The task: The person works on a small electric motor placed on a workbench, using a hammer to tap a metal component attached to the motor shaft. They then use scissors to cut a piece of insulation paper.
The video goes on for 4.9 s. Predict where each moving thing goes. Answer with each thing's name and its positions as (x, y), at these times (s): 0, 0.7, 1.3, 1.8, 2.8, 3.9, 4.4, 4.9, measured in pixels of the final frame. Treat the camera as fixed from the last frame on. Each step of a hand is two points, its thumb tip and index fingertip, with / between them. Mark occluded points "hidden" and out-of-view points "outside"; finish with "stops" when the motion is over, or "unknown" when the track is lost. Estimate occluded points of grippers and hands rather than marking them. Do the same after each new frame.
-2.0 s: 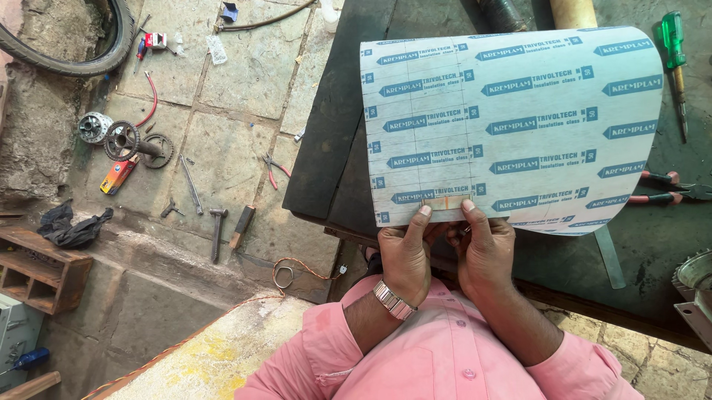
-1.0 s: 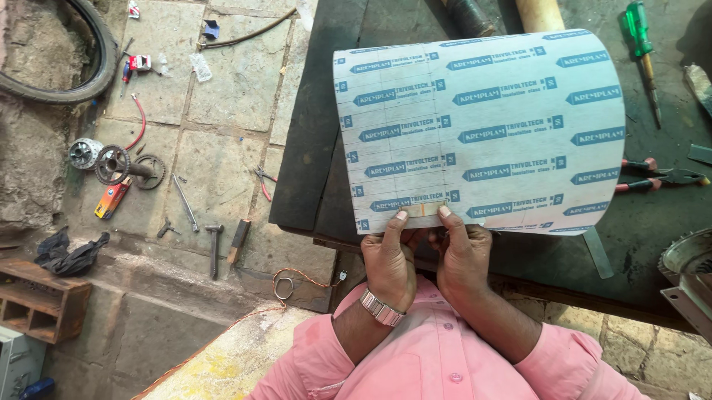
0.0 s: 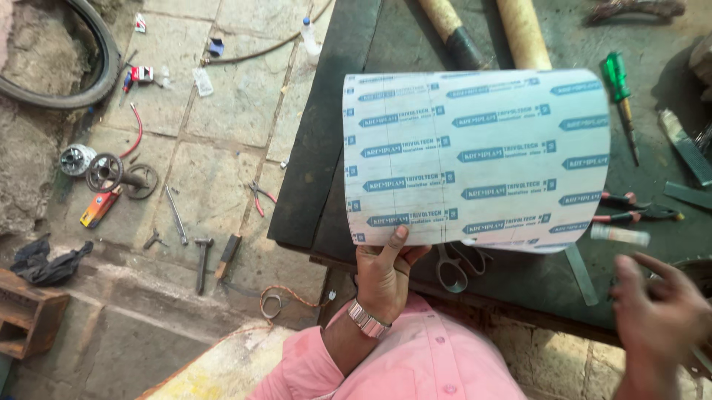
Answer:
white insulation paper sheet with blue print: (476, 158) (471, 159) (462, 156) (467, 150) (488, 113) (502, 127) (494, 131) (492, 133)
large metal scissors: (454, 258) (454, 258) (454, 258) (451, 255) (552, 313) (488, 255) (479, 256) (476, 259)
left hand: (402, 227)/(397, 212) (404, 227)/(399, 210) (411, 218)/(406, 198) (444, 209)/(445, 194) (468, 168)/(469, 144) (469, 192)/(463, 174) (462, 204)/(455, 186) (460, 207)/(449, 186)
right hand: (626, 261)/(640, 256) (641, 292)/(638, 278) (558, 298)/(552, 281) (451, 288)/(453, 265) (553, 321)/(553, 313) (494, 307)/(468, 296) (483, 309)/(464, 302) (476, 303)/(464, 305)

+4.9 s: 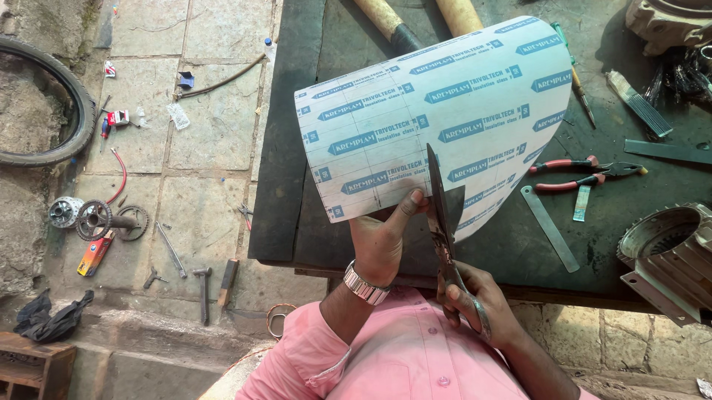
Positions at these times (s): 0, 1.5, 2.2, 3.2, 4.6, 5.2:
white insulation paper sheet with blue print: (434, 120) (439, 119) (440, 121) (437, 122) (427, 134) (426, 133)
left hand: (417, 196)/(405, 178) (415, 201)/(402, 181) (416, 203)/(402, 181) (399, 211)/(385, 185) (375, 216)/(350, 157) (377, 217)/(352, 158)

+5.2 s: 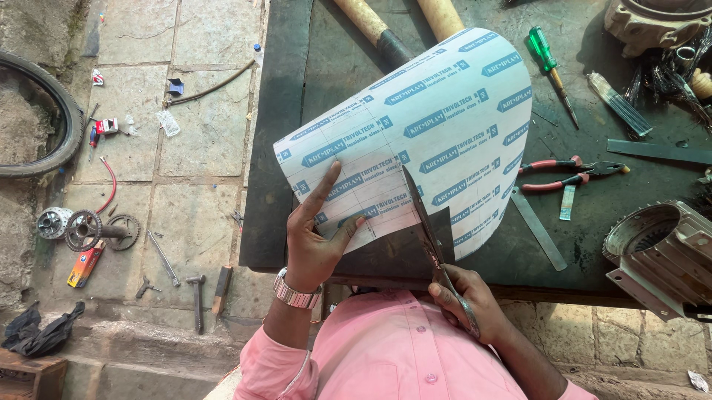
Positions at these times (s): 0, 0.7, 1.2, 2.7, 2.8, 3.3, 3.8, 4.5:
white insulation paper sheet with blue print: (412, 138) (413, 138) (415, 141) (418, 153) (420, 161) (415, 166) (423, 165) (423, 164)
left hand: (366, 222)/(338, 164) (366, 225)/(339, 168) (368, 229)/(339, 172) (369, 234)/(348, 178) (374, 241)/(354, 185) (371, 248)/(331, 181) stops

